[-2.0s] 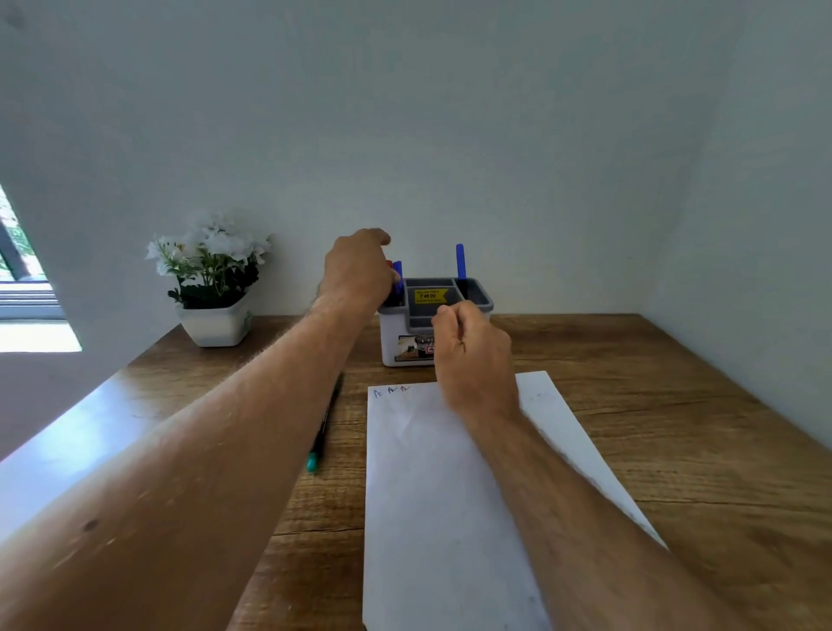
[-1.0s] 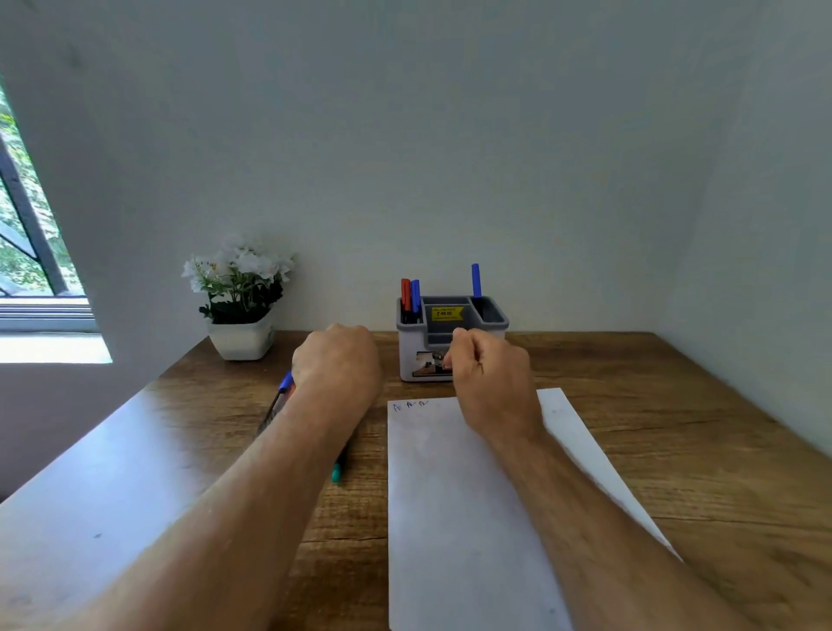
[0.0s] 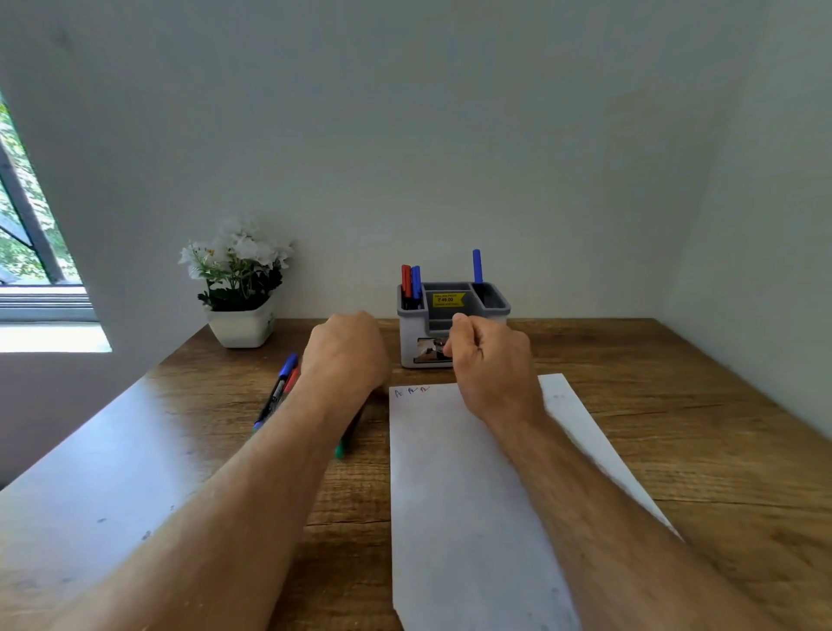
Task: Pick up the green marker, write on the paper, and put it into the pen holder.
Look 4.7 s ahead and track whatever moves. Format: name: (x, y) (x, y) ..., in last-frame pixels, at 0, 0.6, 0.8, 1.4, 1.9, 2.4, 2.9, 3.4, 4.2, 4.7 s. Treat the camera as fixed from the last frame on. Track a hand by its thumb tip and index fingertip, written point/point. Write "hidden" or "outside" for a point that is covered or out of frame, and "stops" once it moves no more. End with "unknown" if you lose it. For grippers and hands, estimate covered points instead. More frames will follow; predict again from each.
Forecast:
green marker with black barrel: (352, 424) (436, 322) (448, 312) (480, 293) (481, 301) (478, 362) (461, 360) (453, 363) (456, 364) (468, 360)
green marker cap: hidden (426, 307) (435, 303) (414, 280) (413, 282) (387, 331) (406, 357) stops
left hand: (373, 357)/(363, 352) (426, 279)/(418, 279) (425, 276)/(421, 280) (393, 265)/(398, 271) (402, 297)/(394, 284) (401, 316)/(409, 320) (417, 380)/(425, 378) (422, 384)/(418, 380) stops
right hand: (458, 313)/(449, 338) (420, 327)/(426, 315) (444, 310)/(446, 306) (471, 289)/(464, 332) (490, 303)/(469, 290) (446, 352)/(440, 358) (438, 361)/(448, 370) (432, 363)/(443, 371) (434, 364)/(444, 373) (443, 360)/(452, 370)

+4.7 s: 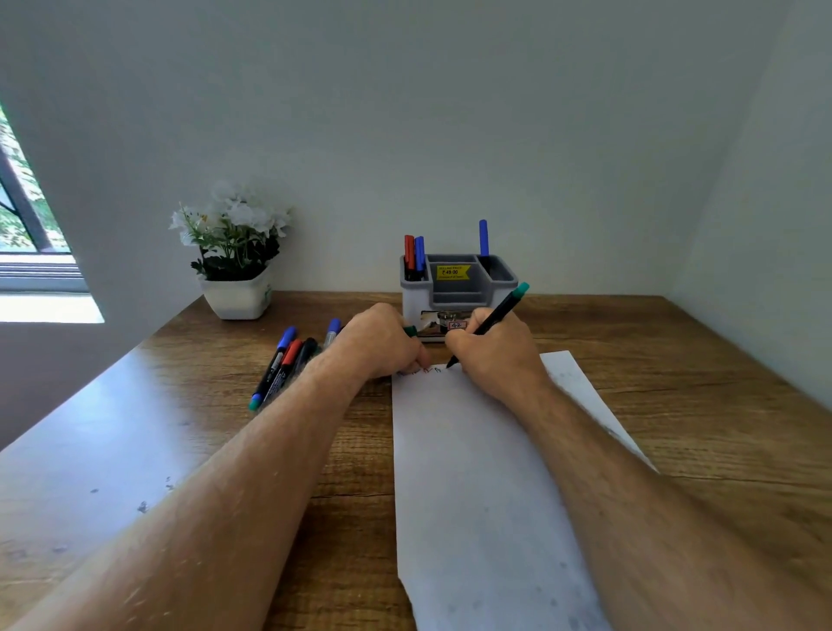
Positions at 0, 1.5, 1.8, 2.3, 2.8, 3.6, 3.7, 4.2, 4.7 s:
green marker with black barrel: (489, 323) (526, 298) (520, 298) (512, 296) (480, 293) (467, 301) (467, 300) (466, 240) (494, 233)
green marker cap: (410, 330) (432, 297) (436, 302) (436, 302) (433, 290) (440, 297) (439, 294) (444, 192) (495, 204)
left hand: (424, 358)/(417, 350) (421, 301)/(427, 295) (427, 307)/(431, 300) (429, 309)/(436, 302) (418, 283)/(436, 286) (429, 292)/(442, 293) (427, 287)/(441, 286) (464, 208)/(457, 192) (511, 226)/(488, 204)
right hand: (447, 334)/(457, 343) (475, 282)/(468, 287) (469, 285)/(463, 291) (458, 293)/(456, 292) (480, 279)/(471, 280) (479, 292)/(478, 305) (479, 293)/(482, 306) (505, 279)/(484, 295) (539, 281)/(509, 295)

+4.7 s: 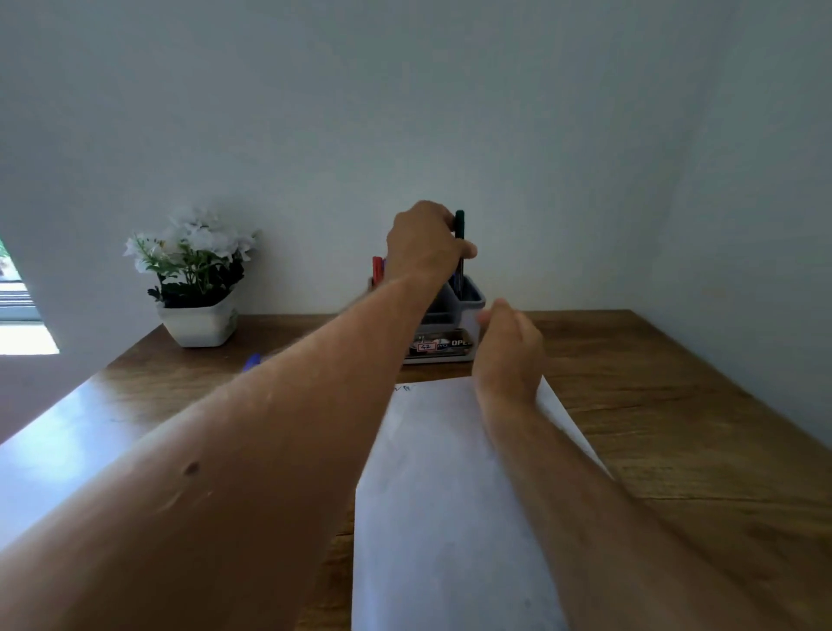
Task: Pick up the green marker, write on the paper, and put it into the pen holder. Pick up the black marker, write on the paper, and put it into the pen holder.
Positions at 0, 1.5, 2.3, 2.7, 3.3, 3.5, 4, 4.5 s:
green marker with black barrel: (459, 254) (458, 276) stops
green marker cap: (459, 225) (457, 265) stops
black marker with white barrel: hidden hidden hidden (342, 411) (390, 324) (413, 321) (421, 302) (439, 307)
black marker cap: hidden hidden hidden hidden (372, 269) (390, 275) (407, 283) (410, 283)
left hand: (476, 246)/(454, 225) (329, 344)/(328, 332) (340, 355)/(335, 354) (335, 334)/(337, 338) (374, 293)/(384, 259) (386, 292)/(396, 253) (392, 283)/(407, 259) (393, 270)/(408, 261)
right hand: (504, 301)/(475, 315) (491, 284)/(454, 327) (493, 283)/(455, 327) (492, 283)/(454, 327) (397, 304)/(388, 329) (401, 312)/(398, 321) (417, 294)/(413, 307) (411, 286)/(414, 305)

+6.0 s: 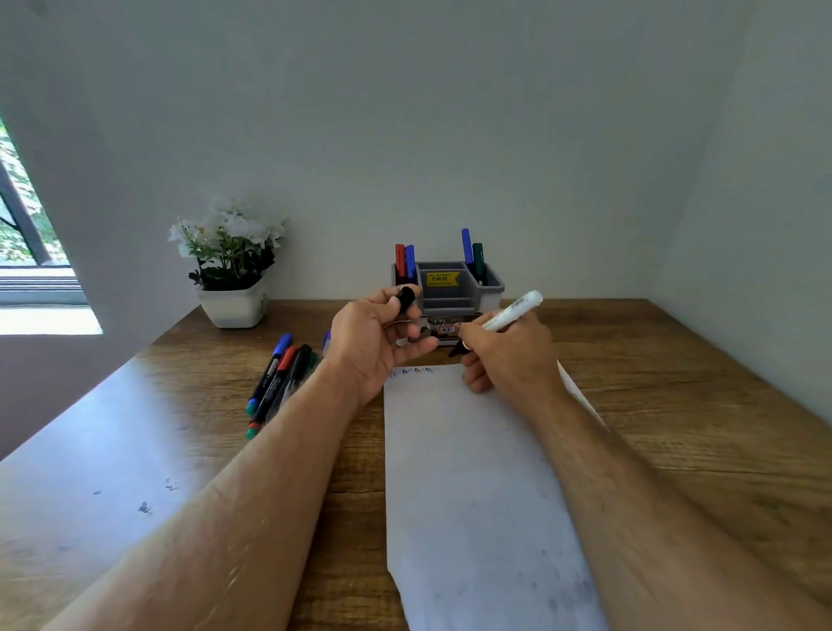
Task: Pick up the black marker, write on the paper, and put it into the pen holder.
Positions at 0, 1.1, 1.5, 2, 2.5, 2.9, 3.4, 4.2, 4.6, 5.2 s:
black marker with white barrel: (498, 321) (483, 330) (484, 329) (515, 311) (514, 291) (503, 290) (463, 299) (446, 306) (447, 299) (433, 237)
black marker cap: (404, 299) (413, 316) (413, 315) (417, 313) (405, 290) (419, 295) (412, 293) (417, 289) (420, 270) (415, 188)
left hand: (396, 304)/(423, 290) (401, 320)/(423, 311) (401, 321)/(423, 311) (405, 317)/(427, 307) (395, 303)/(415, 278) (409, 305)/(434, 285) (402, 299)/(402, 277) (399, 276)/(402, 273) (428, 286)/(416, 258) (427, 204)/(413, 163)
right hand: (461, 324)/(468, 333) (451, 336)/(463, 346) (451, 338)/(461, 349) (476, 318)/(484, 330) (514, 279)/(492, 281) (506, 279)/(484, 286) (473, 293)/(474, 295) (452, 305)/(455, 309) (456, 299)/(453, 309) (473, 318)/(473, 301)

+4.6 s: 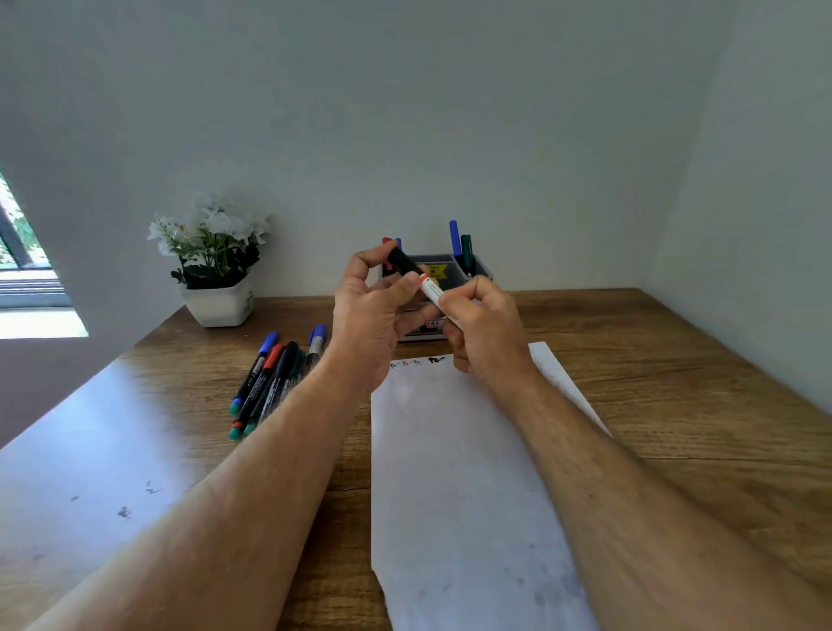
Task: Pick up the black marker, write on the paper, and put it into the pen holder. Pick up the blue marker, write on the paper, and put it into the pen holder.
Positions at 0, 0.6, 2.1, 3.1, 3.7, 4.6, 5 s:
black marker with white barrel: (433, 291) (416, 229) (447, 255) stops
black marker cap: (404, 263) (396, 178) (457, 239) stops
thick blue marker with black barrel: (313, 355) (313, 355) (313, 355) hidden hidden (390, 288) (436, 317)
blue marker cap: (318, 332) (318, 332) (318, 332) hidden hidden hidden (403, 271)
left hand: (412, 279)/(400, 251) (410, 194)/(393, 152) (400, 260)/(413, 251) (345, 329)/(343, 322) (345, 331)/(338, 313) (366, 256)/(367, 250) (390, 282)/(403, 255)
right hand: (441, 292)/(439, 301) (461, 310)/(459, 293) (453, 315)/(446, 305) (443, 313)/(438, 310) (442, 314)/(437, 310) (437, 265)/(411, 307) (424, 281)/(407, 316)

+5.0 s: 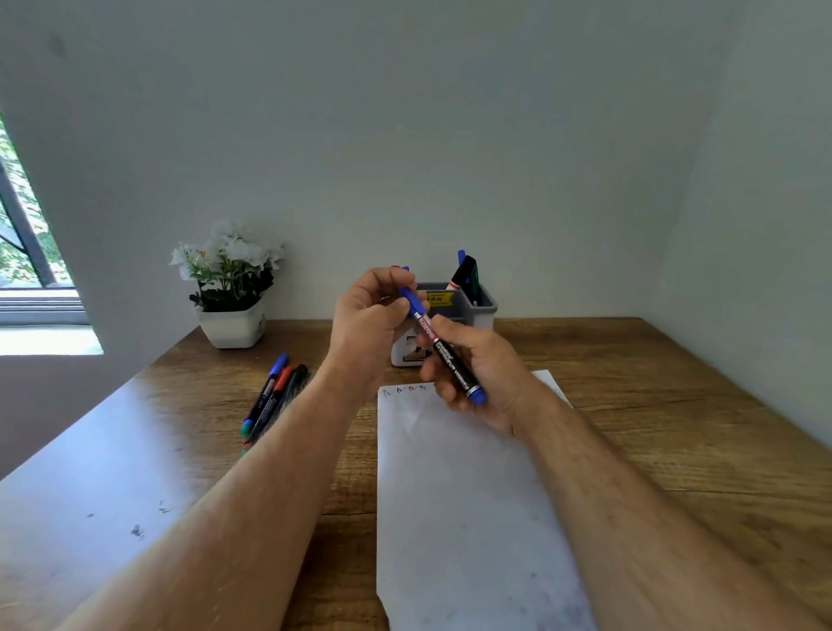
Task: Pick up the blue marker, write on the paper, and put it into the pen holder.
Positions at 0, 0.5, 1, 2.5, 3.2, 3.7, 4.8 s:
thick blue marker with black barrel: (443, 347) (443, 327) (458, 327) (504, 342) (494, 349) (496, 348) (490, 323)
blue marker cap: (412, 302) (429, 311) (433, 310) (419, 354) (420, 356) (420, 356) (415, 320)
left hand: (399, 311)/(412, 286) (417, 296)/(423, 289) (418, 297)/(427, 289) (402, 344)/(427, 335) (404, 347)/(428, 337) (405, 346)/(429, 338) (400, 314)/(407, 304)
right hand: (433, 312)/(415, 345) (436, 314)/(425, 336) (441, 316)/(441, 341) (471, 356)/(472, 370) (465, 362)/(475, 380) (467, 363)/(476, 380) (471, 304)/(462, 307)

